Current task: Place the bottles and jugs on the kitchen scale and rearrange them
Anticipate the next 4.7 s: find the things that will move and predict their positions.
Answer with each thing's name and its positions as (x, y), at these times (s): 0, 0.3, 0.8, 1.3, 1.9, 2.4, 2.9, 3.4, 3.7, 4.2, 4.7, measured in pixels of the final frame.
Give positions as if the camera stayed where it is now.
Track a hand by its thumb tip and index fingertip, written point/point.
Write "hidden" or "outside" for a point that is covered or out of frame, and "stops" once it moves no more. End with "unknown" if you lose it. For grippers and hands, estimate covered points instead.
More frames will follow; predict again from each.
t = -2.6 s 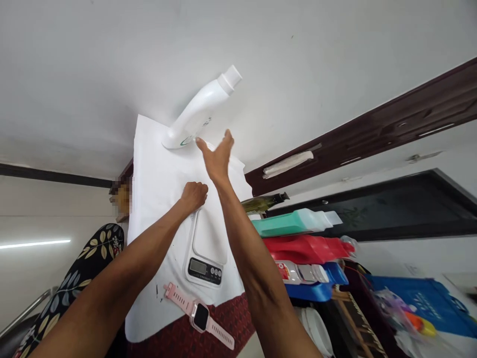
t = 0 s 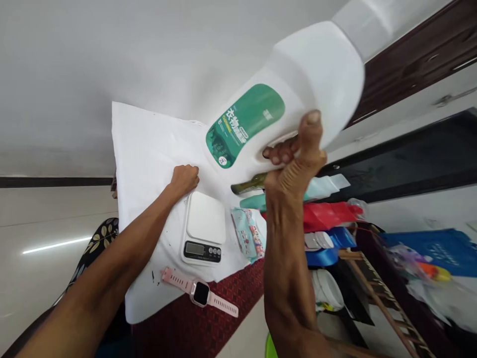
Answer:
white jug with green label: (287, 99) (302, 179) (272, 200) (264, 200) (257, 151) (250, 144) stops
dark green pump bottle: (250, 184) (250, 184) (250, 184) (250, 184) (250, 184) (250, 184) (250, 184) (260, 181) (276, 193) (248, 210) (243, 206)
right hand: (311, 112)/(294, 154) (328, 206)/(315, 239) (306, 226)/(285, 245) (360, 253)/(309, 238) (286, 149)/(274, 171) (262, 133)/(255, 143) (266, 158)/(295, 149) (273, 168)/(283, 162) (298, 174)/(314, 172) (265, 195)/(290, 178) (270, 211)/(284, 183)

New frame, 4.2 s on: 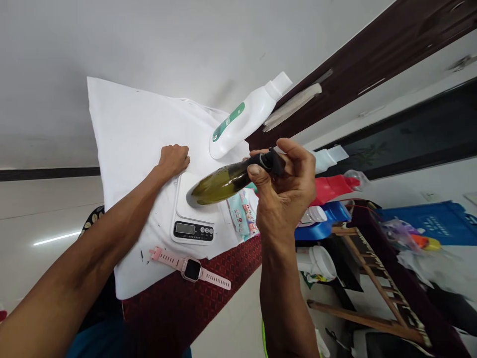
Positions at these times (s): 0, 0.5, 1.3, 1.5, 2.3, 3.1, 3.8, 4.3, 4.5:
dark green pump bottle: (230, 180) (228, 179) (210, 168) (170, 94) (134, 62) stops
right hand: (249, 162)/(278, 142) (255, 179)/(272, 150) (213, 146)/(222, 140) (162, 68)/(177, 73) (121, 33)/(159, 41) unknown

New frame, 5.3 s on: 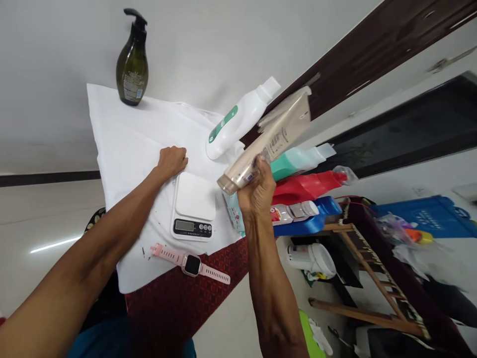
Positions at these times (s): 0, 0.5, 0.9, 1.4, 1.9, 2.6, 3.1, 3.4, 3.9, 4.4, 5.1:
beige squeeze tube: (268, 145) (238, 164) (241, 160) (245, 165) (221, 105) (155, 55) (162, 64) stops
pack of wet wipes: (234, 212) (234, 212) (234, 212) (234, 212) (234, 212) (234, 212) (234, 212) (234, 212) (243, 207) (249, 202) (208, 191)
right hand: (252, 157)/(251, 158) (227, 173)/(236, 157) (229, 169)/(239, 153) (243, 189)/(241, 165) (190, 130)/(196, 134) (151, 80)/(155, 82) (168, 116)/(176, 112) (265, 191)/(281, 185) (238, 214)/(262, 210) (248, 213)/(265, 210) (224, 207)/(250, 177)

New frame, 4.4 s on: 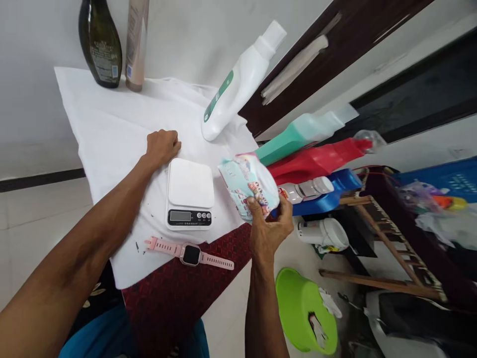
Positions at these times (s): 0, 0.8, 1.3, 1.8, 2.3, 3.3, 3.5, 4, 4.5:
white jug with green label: (237, 87) (237, 87) (237, 87) (237, 87) (237, 87) (262, 106) (290, 107) (259, 136) (253, 140)
pack of wet wipes: (250, 185) (201, 178) (212, 142) (154, 85) (154, 81) stops
right hand: (249, 198)/(268, 192) (219, 194)/(248, 157) (206, 145)/(222, 139) (146, 72)/(161, 84) (166, 89)/(191, 74) (271, 109)/(263, 129) (305, 121)/(298, 161) (270, 161)/(272, 192) (336, 175)/(293, 163)

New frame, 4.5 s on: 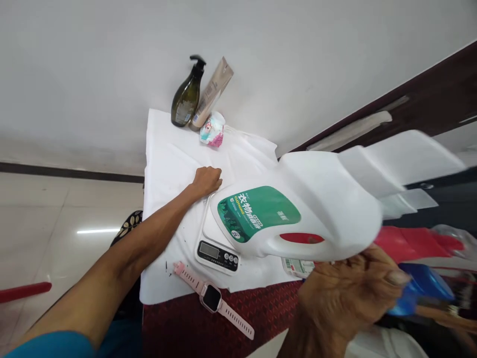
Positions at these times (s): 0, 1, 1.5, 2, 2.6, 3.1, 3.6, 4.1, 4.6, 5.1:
white jug with green label: (306, 204) (283, 175) hidden hidden (215, 97) stops
small clear bottle with red label: (298, 266) (298, 266) (298, 266) (298, 266) (322, 253) (322, 248) (259, 210) (269, 215) (271, 158) (230, 125)
left hand: (217, 180)/(215, 182) (179, 174)/(164, 156) (177, 173)/(164, 157) (179, 173)/(164, 156) (180, 174)/(165, 153) (178, 173)/(165, 154) (181, 175)/(167, 154) (180, 175)/(167, 155) (179, 175)/(167, 158) (180, 176)/(168, 159)
right hand: (409, 276)/(351, 241) (327, 175)/(319, 212) unknown

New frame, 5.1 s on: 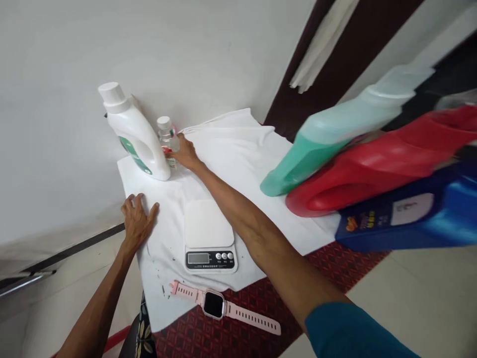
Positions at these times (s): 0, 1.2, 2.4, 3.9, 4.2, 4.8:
blue plastic bottle: (410, 212) (431, 231) (210, 203) (183, 121) stops
right hand: (162, 157)/(171, 138) (401, 239)/(439, 248) (219, 244)/(243, 196) (182, 133)/(195, 123) (245, 187)/(258, 169) (314, 177)/(326, 189)

